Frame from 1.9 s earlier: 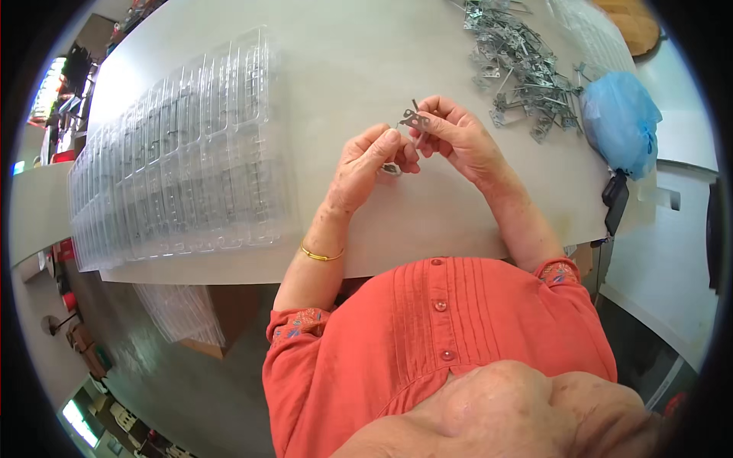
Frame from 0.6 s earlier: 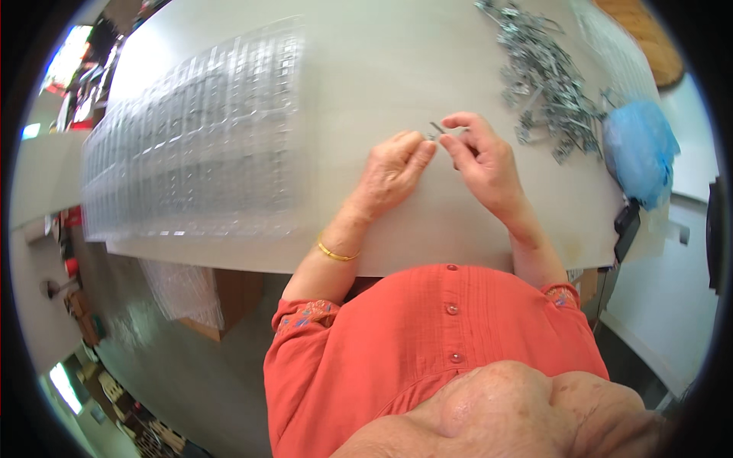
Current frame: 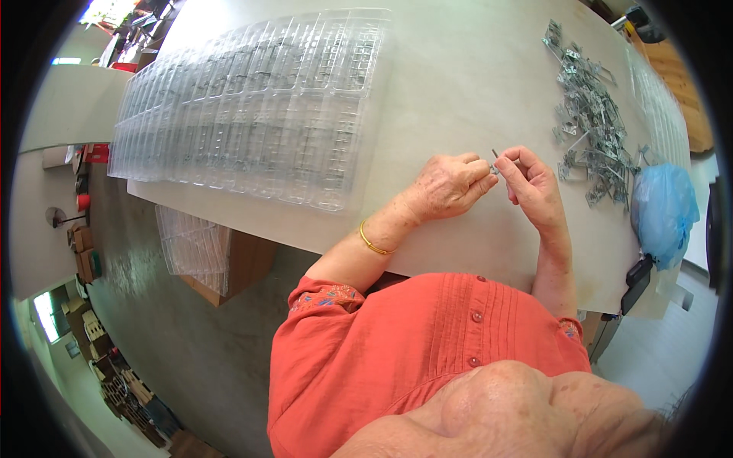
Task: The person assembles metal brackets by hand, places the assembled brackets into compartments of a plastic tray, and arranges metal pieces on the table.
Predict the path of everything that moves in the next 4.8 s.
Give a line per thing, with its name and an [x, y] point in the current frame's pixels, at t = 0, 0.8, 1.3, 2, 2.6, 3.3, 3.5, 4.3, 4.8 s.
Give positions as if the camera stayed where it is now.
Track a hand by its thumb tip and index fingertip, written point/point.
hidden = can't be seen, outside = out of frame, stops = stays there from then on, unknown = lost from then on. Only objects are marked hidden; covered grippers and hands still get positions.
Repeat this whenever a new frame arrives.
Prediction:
metal wire bracket with end plates: [493, 168] [475, 145] [479, 159] [487, 167] [481, 159] [484, 164] [482, 170] [477, 144] [457, 139]
thin dark metal pin: [496, 155] [491, 148] [489, 154] [515, 142] [485, 156] [492, 164] [487, 171] [513, 138] [504, 144]
left hand: [493, 179]/[472, 182] [468, 146]/[459, 171] [478, 165]/[458, 174] [482, 170]/[465, 187] [480, 165]/[463, 174] [482, 170]/[458, 178] [480, 170]/[465, 185] [483, 163]/[479, 118] [448, 130]/[476, 137]
right hand: [501, 159]/[497, 165] [498, 156]/[496, 162] [500, 158]/[491, 162] [517, 150]/[512, 157] [492, 166]/[487, 172] [500, 170]/[504, 167] [491, 181]/[494, 176] [519, 149]/[509, 147] [509, 155]/[502, 157]

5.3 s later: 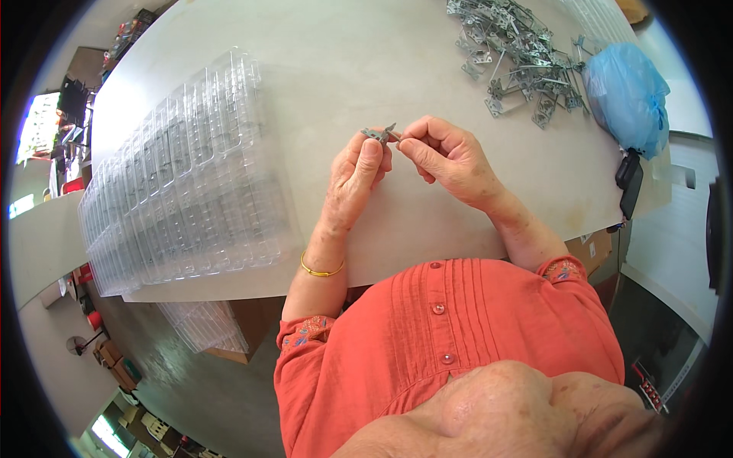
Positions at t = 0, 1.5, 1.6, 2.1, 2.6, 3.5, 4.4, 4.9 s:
metal wire bracket with end plates: [379, 137] [395, 147] [410, 158] [376, 138] [383, 142] [416, 168] [391, 139] [407, 140]
thin dark metal pin: [394, 136] [401, 142] [409, 128] [398, 131] [399, 136] [413, 129] [401, 142] [416, 136]
left hand: [371, 135]/[396, 140] [409, 155]/[397, 152] [415, 160]/[405, 151] [370, 137]/[393, 142] [384, 147]/[393, 142] [417, 178]/[414, 170] [386, 140]/[397, 142] [409, 150]/[406, 139]
right hand: [406, 143]/[403, 149] [409, 144]/[403, 144] [415, 137]/[410, 135] [412, 136]/[407, 142] [412, 136]/[407, 141] [417, 137]/[419, 144] [410, 144]/[405, 148] [419, 140]/[415, 150]

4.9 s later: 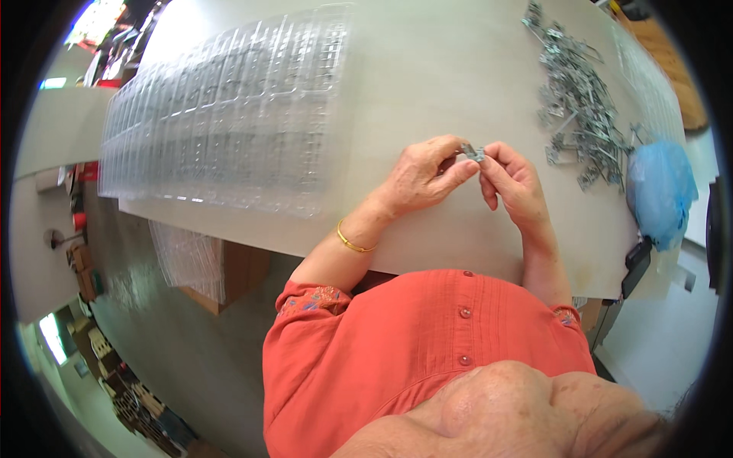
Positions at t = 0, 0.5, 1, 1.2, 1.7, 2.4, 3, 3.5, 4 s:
metal wire bracket with end plates: [471, 153] [469, 154] [476, 161] [474, 156] [461, 135] [444, 129] [448, 122] [464, 129] hidden
thin dark metal pin: [481, 153] [504, 138] [486, 141] [486, 137] [483, 137] [482, 132] [490, 129] [492, 123] [492, 123]
left hand: [470, 163]/[468, 152] [479, 165]/[471, 142] [478, 175]/[481, 146] [477, 170]/[477, 140] [466, 155]/[465, 148] [430, 149]/[443, 143] [445, 142]/[439, 140] [450, 145]/[446, 145] [248, 161]/[245, 160]
right hand: [483, 157]/[475, 165] [508, 145]/[502, 146] [490, 149]/[488, 147] [489, 147]/[488, 143] [483, 148]/[483, 144] [486, 142]/[485, 142] [491, 137]/[490, 136] [493, 130]/[491, 131] [492, 130]/[491, 131]

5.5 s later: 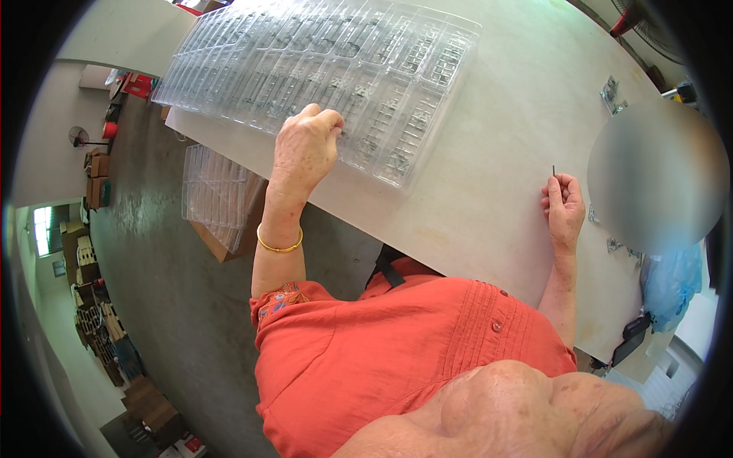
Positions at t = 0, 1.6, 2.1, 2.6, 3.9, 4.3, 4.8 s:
thin dark metal pin: [553, 171] [553, 172] [550, 170] [519, 179] [522, 233] stops
metal wire bracket with end plates: hidden hidden hidden hidden [625, 162] [611, 161] [578, 167]
left hand: [334, 126]/[337, 122] [336, 124]/[337, 120] [321, 117]/[321, 112] [396, 132]/[396, 127] [621, 171]/[608, 166] [602, 181]/[592, 176] [562, 171]/[555, 174]
right hand: [552, 178]/[550, 178] [551, 179]/[550, 179] [549, 179]/[547, 179] [530, 191]/[531, 188] [526, 242]/[525, 238] stops

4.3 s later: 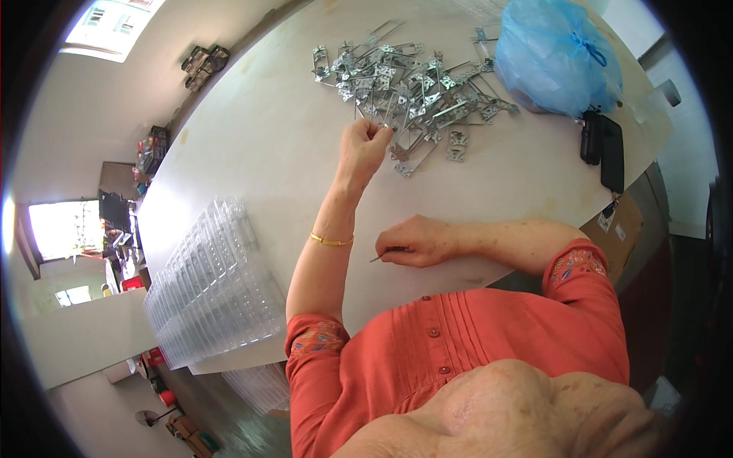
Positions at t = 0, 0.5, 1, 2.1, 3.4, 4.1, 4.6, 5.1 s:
thin dark metal pin: [376, 259] [379, 253] [379, 247] [317, 169] [318, 197] [330, 206] [323, 190] [323, 198]
metal wire bracket with end plates: [374, 108] [358, 160] [349, 161] [331, 204] [319, 210] [330, 223] [317, 227] [318, 227]
left hand: [389, 130]/[383, 137] [352, 183]/[354, 188] [347, 186]/[348, 192] [332, 219]/[318, 201] [313, 219]/[327, 212] [337, 222]/[335, 215] [307, 221]/[324, 216] [305, 222]/[322, 214]
right hand: [388, 260]/[385, 255] [391, 255]/[387, 251] [391, 250]/[388, 244] [326, 176]/[328, 170] [329, 200]/[328, 193] [332, 203]/[335, 201] [324, 190]/[328, 190] [331, 200]/[330, 200]

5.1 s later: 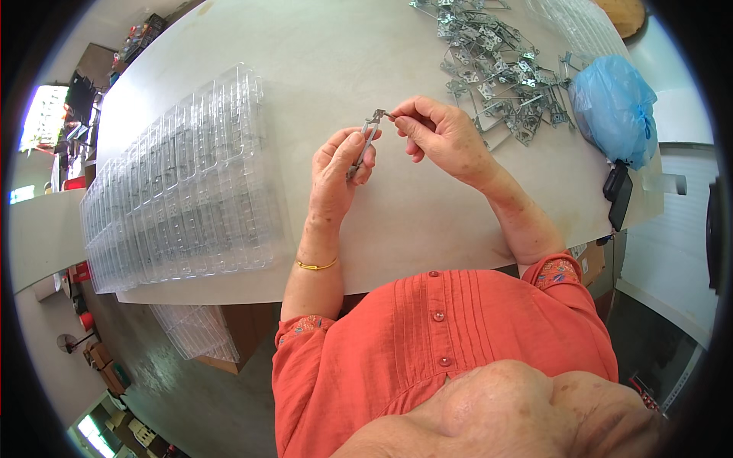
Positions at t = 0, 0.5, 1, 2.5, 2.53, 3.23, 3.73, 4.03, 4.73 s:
metal wire bracket with end plates: [366, 144] [387, 132] [400, 144] [376, 131] [375, 130] [371, 130] [369, 139] [365, 145] [364, 142]
left hand: [356, 132]/[375, 132] [375, 143]/[381, 138] [388, 154]/[389, 151] [367, 138]/[376, 137] [366, 137]/[375, 136] [354, 151]/[368, 108] [372, 154]/[374, 119] [366, 145]/[368, 118] [370, 142]/[378, 135]
right hand: [400, 120]/[393, 121] [403, 120]/[391, 116] [404, 120]/[396, 131] [400, 128]/[400, 136] [401, 128]/[401, 136] [406, 112]/[400, 118] [398, 126]/[392, 137] [399, 122]/[396, 127] [398, 134]/[398, 132]

